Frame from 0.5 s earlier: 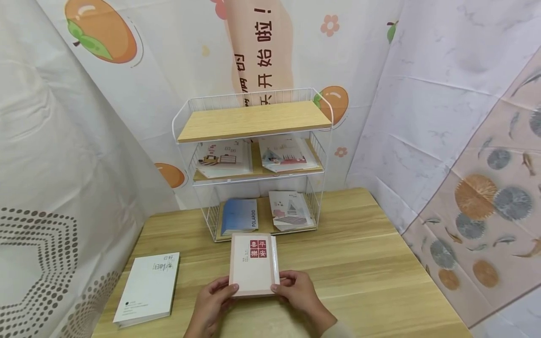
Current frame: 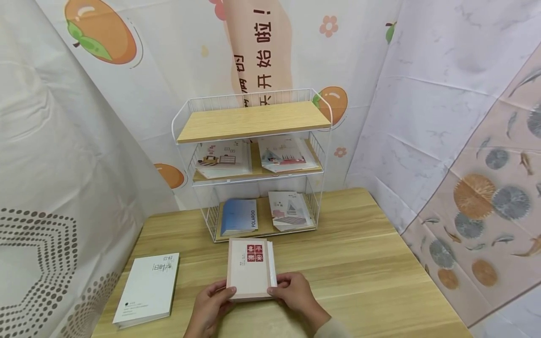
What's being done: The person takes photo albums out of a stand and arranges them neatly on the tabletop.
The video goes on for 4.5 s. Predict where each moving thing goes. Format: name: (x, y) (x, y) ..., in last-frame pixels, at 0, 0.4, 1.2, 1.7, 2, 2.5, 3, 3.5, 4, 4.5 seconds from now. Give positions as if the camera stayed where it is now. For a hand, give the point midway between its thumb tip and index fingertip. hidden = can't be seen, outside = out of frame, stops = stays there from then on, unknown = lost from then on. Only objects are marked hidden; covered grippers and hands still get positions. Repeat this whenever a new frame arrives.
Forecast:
pink-bordered album with red characters: (250, 269) (248, 270) (226, 270) (213, 273) (207, 275) (203, 275) (197, 276) stops
left hand: (229, 288) (227, 288) (203, 290) (188, 293) (182, 296) (175, 297) (169, 299) stops
right hand: (268, 290) (266, 292) (270, 293) (273, 287) (278, 286) (282, 287) (285, 288) stops

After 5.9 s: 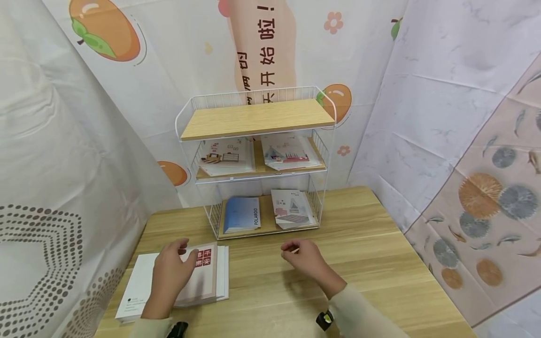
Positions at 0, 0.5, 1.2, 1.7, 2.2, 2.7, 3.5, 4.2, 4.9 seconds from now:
left hand: (187, 247) (192, 230) (195, 208) (200, 193) (203, 184) (201, 180) (199, 172) (207, 174) (204, 174)
right hand: (280, 254) (276, 240) (272, 217) (267, 202) (262, 191) (260, 183) (251, 175) (246, 180) (247, 181)

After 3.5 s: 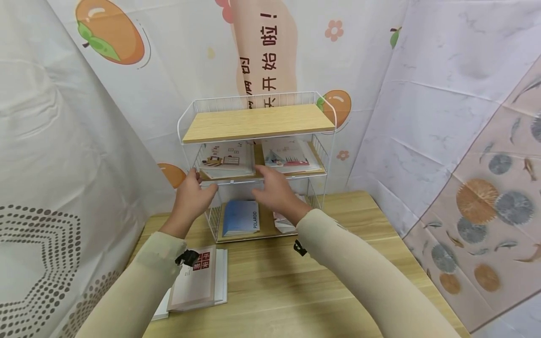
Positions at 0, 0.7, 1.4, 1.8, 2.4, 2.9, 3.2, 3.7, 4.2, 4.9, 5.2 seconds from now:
white album with yellow armchair illustration: (227, 159) (228, 158) (228, 159) (230, 162) (231, 169) (232, 174) (233, 177) (234, 187) (235, 199) (237, 220) (239, 230)
left hand: (200, 175) (208, 177) (205, 177) (205, 180) (204, 187) (206, 189) (207, 194) (208, 209) (208, 221) (209, 246) (211, 256)
right hand: (252, 178) (246, 182) (248, 184) (248, 181) (251, 181) (253, 186) (251, 195) (253, 205) (255, 219) (257, 241) (258, 252)

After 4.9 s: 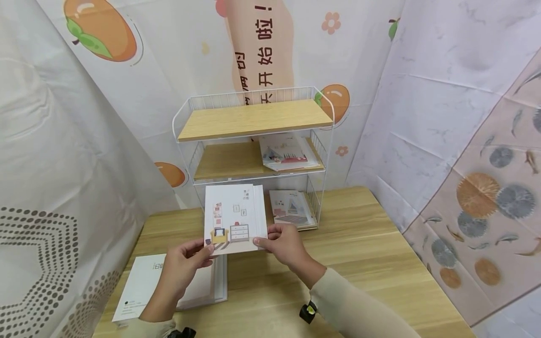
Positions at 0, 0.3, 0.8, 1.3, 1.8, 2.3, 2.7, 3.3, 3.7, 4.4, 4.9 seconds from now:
white album with yellow armchair illustration: (235, 219) (238, 229) (240, 245) (241, 253) (243, 261) (243, 265) stops
left hand: (207, 245) (210, 255) (213, 271) (216, 277) (218, 285) (218, 288) (217, 289) (219, 289) (218, 290) (218, 290) (217, 284)
right hand: (255, 240) (257, 250) (258, 264) (259, 272) (260, 280) stops

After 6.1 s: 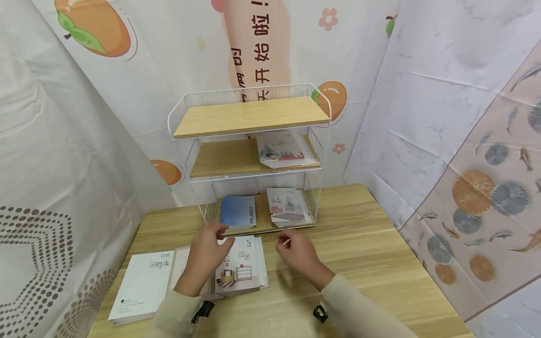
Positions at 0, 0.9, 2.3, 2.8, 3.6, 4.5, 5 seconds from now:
white album with blue and pink illustration: (285, 150) (285, 150) (284, 150) (285, 152) (286, 156) (288, 161) (289, 164)
left hand: (228, 236) (235, 199) unknown
right hand: (274, 243) (291, 211) (304, 167) (304, 169) (307, 165) (314, 166) (314, 174)

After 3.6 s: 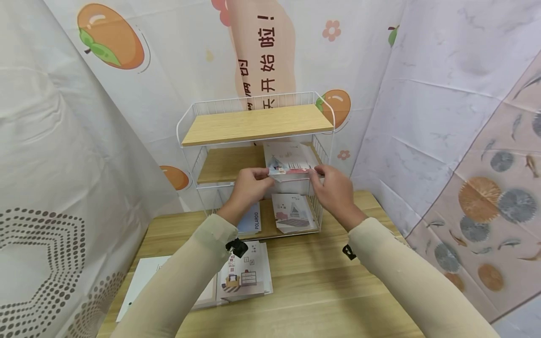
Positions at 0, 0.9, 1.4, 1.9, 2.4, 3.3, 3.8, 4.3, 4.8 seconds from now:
white album with blue and pink illustration: (291, 161) (293, 166) (294, 170) (295, 176) (295, 182) (295, 197) (296, 207) (296, 218) (296, 232)
left hand: (270, 175) (273, 176) (274, 182) (274, 191) (274, 200) (273, 218) (273, 230) (272, 242) (273, 256)
right hand: (311, 170) (318, 172) (318, 179) (317, 187) (318, 196) (318, 213) (319, 227) (319, 239) (317, 252)

